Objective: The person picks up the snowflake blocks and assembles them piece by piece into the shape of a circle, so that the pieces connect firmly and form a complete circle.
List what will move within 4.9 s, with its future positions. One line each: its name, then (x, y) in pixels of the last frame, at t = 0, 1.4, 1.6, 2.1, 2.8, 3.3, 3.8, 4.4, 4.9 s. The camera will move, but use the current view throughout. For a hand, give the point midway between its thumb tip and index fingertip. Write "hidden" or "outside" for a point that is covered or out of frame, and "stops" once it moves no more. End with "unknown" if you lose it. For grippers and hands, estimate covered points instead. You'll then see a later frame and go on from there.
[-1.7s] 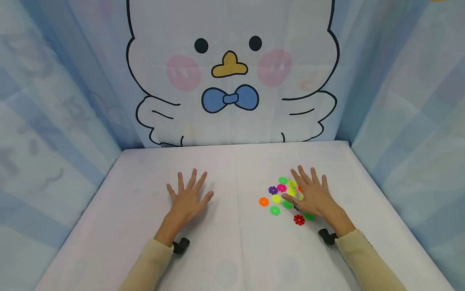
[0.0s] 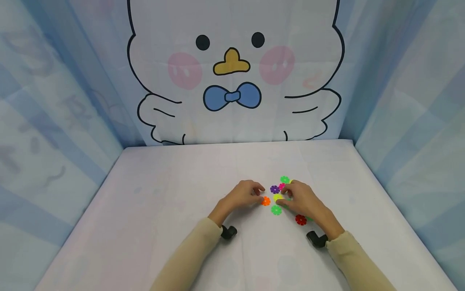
orange snowflake block: (266, 201) (257, 195) (252, 190) (238, 185) (234, 184) stops
yellow snowflake block: (278, 198) (276, 197) (270, 194) (252, 186) (241, 185) stops
left hand: (265, 195) (259, 195) (253, 192) (238, 186) stops
right hand: (280, 199) (279, 196) (273, 193) (255, 184) (245, 182) stops

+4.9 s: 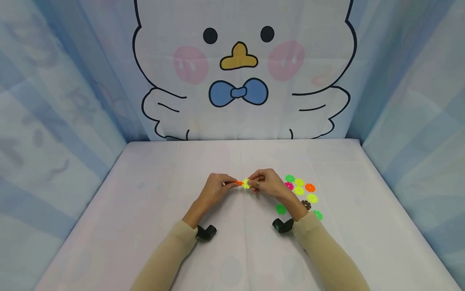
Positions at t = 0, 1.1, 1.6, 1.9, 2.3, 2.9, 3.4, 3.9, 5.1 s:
green snowflake block: (290, 179) (290, 179) (290, 179) (290, 179) (290, 179) (290, 179) (289, 178) (290, 177) (272, 178)
right hand: (249, 182) (249, 181) (249, 181) (248, 182) (249, 183) (286, 171) (292, 176) (291, 177) (274, 179)

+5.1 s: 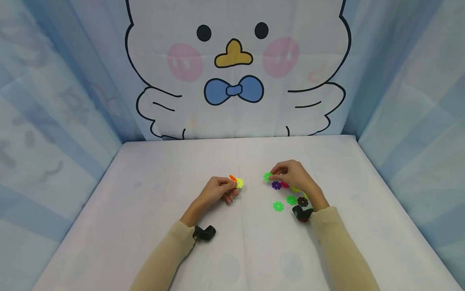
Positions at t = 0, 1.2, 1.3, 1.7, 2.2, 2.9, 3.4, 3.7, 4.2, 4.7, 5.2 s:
green snowflake block: (268, 176) (248, 183) stops
right hand: (271, 177) (252, 184) (252, 184) (252, 185) (251, 185) (249, 186) (249, 186) (249, 186) (249, 185) (271, 177) (278, 184)

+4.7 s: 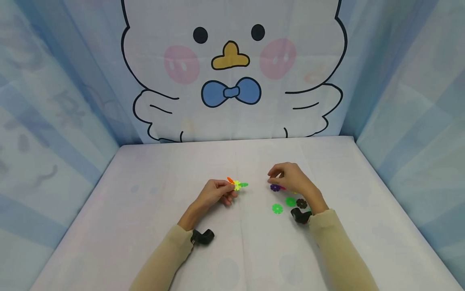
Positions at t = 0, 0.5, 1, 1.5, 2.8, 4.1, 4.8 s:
purple snowflake block: (275, 187) (275, 186) (275, 186) (274, 186) (259, 185) (251, 187) (251, 189)
right hand: (269, 179) (276, 186) (276, 187) (276, 185) (262, 183) (254, 185) (254, 186)

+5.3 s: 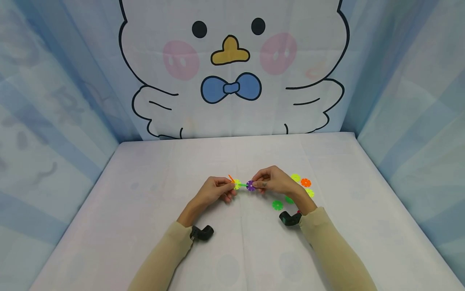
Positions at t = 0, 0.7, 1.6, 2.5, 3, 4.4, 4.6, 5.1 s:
orange snowflake block: (231, 178) (230, 179) (230, 176) (235, 166) stops
yellow snowflake block: (237, 184) (236, 184) (235, 182) (234, 174) stops
purple snowflake block: (251, 186) (250, 185) (248, 185) (241, 186) stops
right hand: (253, 184) (253, 183) (251, 183) (247, 185) (258, 181) (286, 181) stops

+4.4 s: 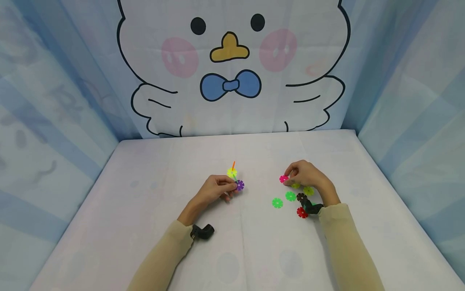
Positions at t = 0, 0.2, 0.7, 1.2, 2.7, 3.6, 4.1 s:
pink snowflake block: (284, 179) (284, 180) (284, 179) (283, 179) (275, 176) (248, 184) (246, 185)
right hand: (286, 179) (286, 179) (286, 180) (284, 179) (277, 177) (251, 185) (249, 186)

